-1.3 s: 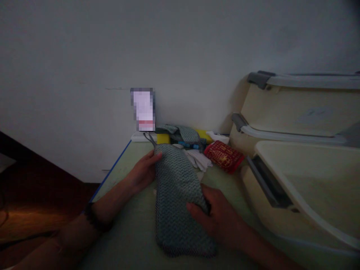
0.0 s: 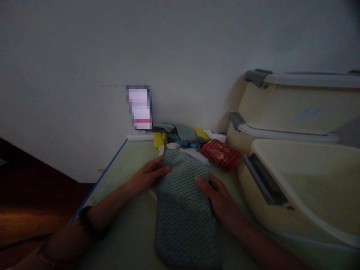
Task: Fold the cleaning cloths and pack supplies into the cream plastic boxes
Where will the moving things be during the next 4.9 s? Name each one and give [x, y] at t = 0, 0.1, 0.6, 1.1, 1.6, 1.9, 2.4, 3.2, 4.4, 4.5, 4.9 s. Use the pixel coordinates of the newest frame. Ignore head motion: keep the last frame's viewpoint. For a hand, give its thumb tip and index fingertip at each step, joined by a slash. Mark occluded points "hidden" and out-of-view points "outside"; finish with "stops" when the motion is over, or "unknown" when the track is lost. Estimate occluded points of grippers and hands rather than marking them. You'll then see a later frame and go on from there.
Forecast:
grey-green cleaning cloth with loop: [186, 204] [185, 204] [186, 205] [189, 202] [186, 200] [183, 203] [179, 192] [179, 188] [181, 191] [182, 191] [184, 188]
left hand: [173, 169]/[178, 160] [173, 169]/[178, 158] [171, 163]/[176, 159] [175, 178]/[179, 166] [174, 184]/[179, 163] [171, 178]/[170, 181] [171, 171]/[172, 170] [162, 153]/[164, 159] [164, 153]/[169, 163] [165, 154]/[169, 162] [167, 158]/[169, 162]
right hand: [196, 177]/[188, 171] [195, 179]/[190, 168] [193, 181]/[189, 178] [199, 174]/[197, 161] [200, 176]/[197, 163] [198, 187]/[201, 187] [202, 170]/[200, 168] [204, 167]/[202, 172] [201, 174]/[198, 170] [203, 174]/[199, 169] [203, 173]/[201, 166]

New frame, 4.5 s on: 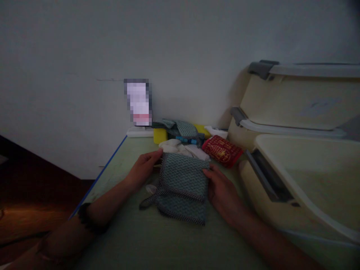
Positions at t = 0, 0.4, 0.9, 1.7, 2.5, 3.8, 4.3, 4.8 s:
grey-green cleaning cloth with loop: [183, 187] [184, 184] [183, 176] [181, 175] [185, 176] [179, 178] [188, 176] [183, 167]
left hand: [165, 150]/[170, 159] [167, 154]/[169, 158] [170, 157]/[174, 152] [172, 160]/[174, 153] [161, 149]/[170, 152] [164, 163]/[160, 159] [172, 163]/[177, 156] [167, 157]/[172, 150]
right hand: [204, 170]/[200, 166] [204, 169]/[202, 162] [195, 176]/[207, 152] [194, 181]/[187, 170] [207, 183]/[199, 185] [197, 175]/[204, 153] [207, 166]/[201, 157] [202, 165]/[201, 156]

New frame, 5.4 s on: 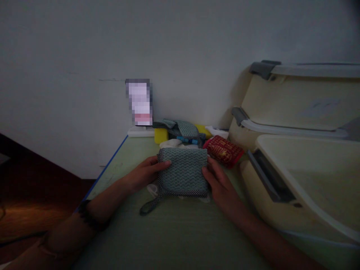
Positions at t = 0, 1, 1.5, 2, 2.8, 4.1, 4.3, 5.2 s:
grey-green cleaning cloth with loop: [183, 172] [180, 168] [184, 165] [186, 166] [184, 167] [185, 173] [184, 171] [189, 166]
left hand: [173, 163]/[176, 162] [172, 162]/[171, 152] [164, 153]/[166, 146] [164, 159]/[163, 140] [174, 179]/[181, 171] [173, 176]/[178, 172] [172, 178]/[178, 174] [170, 180]/[176, 175]
right hand: [203, 167]/[199, 157] [203, 169]/[205, 163] [207, 173]/[200, 162] [205, 173]/[202, 161] [197, 183]/[196, 169] [196, 187]/[194, 179] [192, 187]/[194, 181] [205, 170]/[206, 168]

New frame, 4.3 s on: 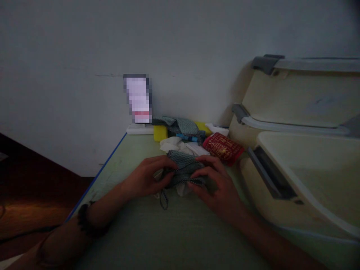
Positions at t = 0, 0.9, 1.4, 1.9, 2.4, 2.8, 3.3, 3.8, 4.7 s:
grey-green cleaning cloth with loop: [183, 169] [189, 163] [189, 163] [187, 176] [186, 176] [187, 176] [186, 175] [188, 171] [188, 167]
left hand: [171, 175]/[177, 171] [170, 177]/[176, 172] [169, 170]/[175, 172] [174, 187]/[176, 186] [170, 183]/[178, 182] [179, 205]/[181, 191] [178, 190]/[182, 188] [174, 182]/[181, 178] [177, 178]/[179, 177]
right hand: [191, 184]/[193, 178] [205, 167]/[206, 165] [206, 177]/[206, 174] [200, 185]/[200, 183] [202, 187]/[196, 183] [200, 200]/[193, 195] [194, 200]/[189, 190] [201, 185]/[198, 182] [196, 181]/[194, 172]

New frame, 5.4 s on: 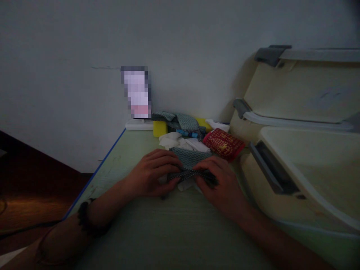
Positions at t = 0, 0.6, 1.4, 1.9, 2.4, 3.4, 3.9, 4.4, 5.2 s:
grey-green cleaning cloth with loop: [189, 164] [189, 165] [188, 163] [188, 163] [192, 166] [187, 170] [186, 168] [192, 168] [186, 171]
left hand: [178, 178]/[183, 175] [177, 175]/[180, 174] [175, 173]/[178, 172] [179, 183]/[179, 173] [172, 174]/[177, 158] [173, 168]/[173, 139] [170, 154]/[167, 140] [174, 164]/[178, 154] unknown
right hand: [200, 175]/[194, 171] [194, 179]/[193, 170] [197, 175]/[198, 174] [194, 175]/[201, 176] [205, 173]/[208, 165] [203, 163]/[204, 146] [200, 167]/[194, 158] [205, 161]/[199, 155] [204, 167]/[201, 164]

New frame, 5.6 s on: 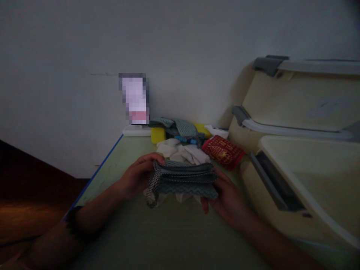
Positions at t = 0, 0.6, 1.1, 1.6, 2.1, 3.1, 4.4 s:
grey-green cleaning cloth with loop: [184, 180] [180, 174] [184, 173] [183, 172] [184, 172] [183, 174] [186, 173]
right hand: [204, 175]/[201, 171] [202, 179]/[203, 179] [194, 184]/[189, 177] [195, 183]/[191, 178] [195, 184]/[194, 185] [194, 184]/[190, 175] [204, 181]/[202, 172]

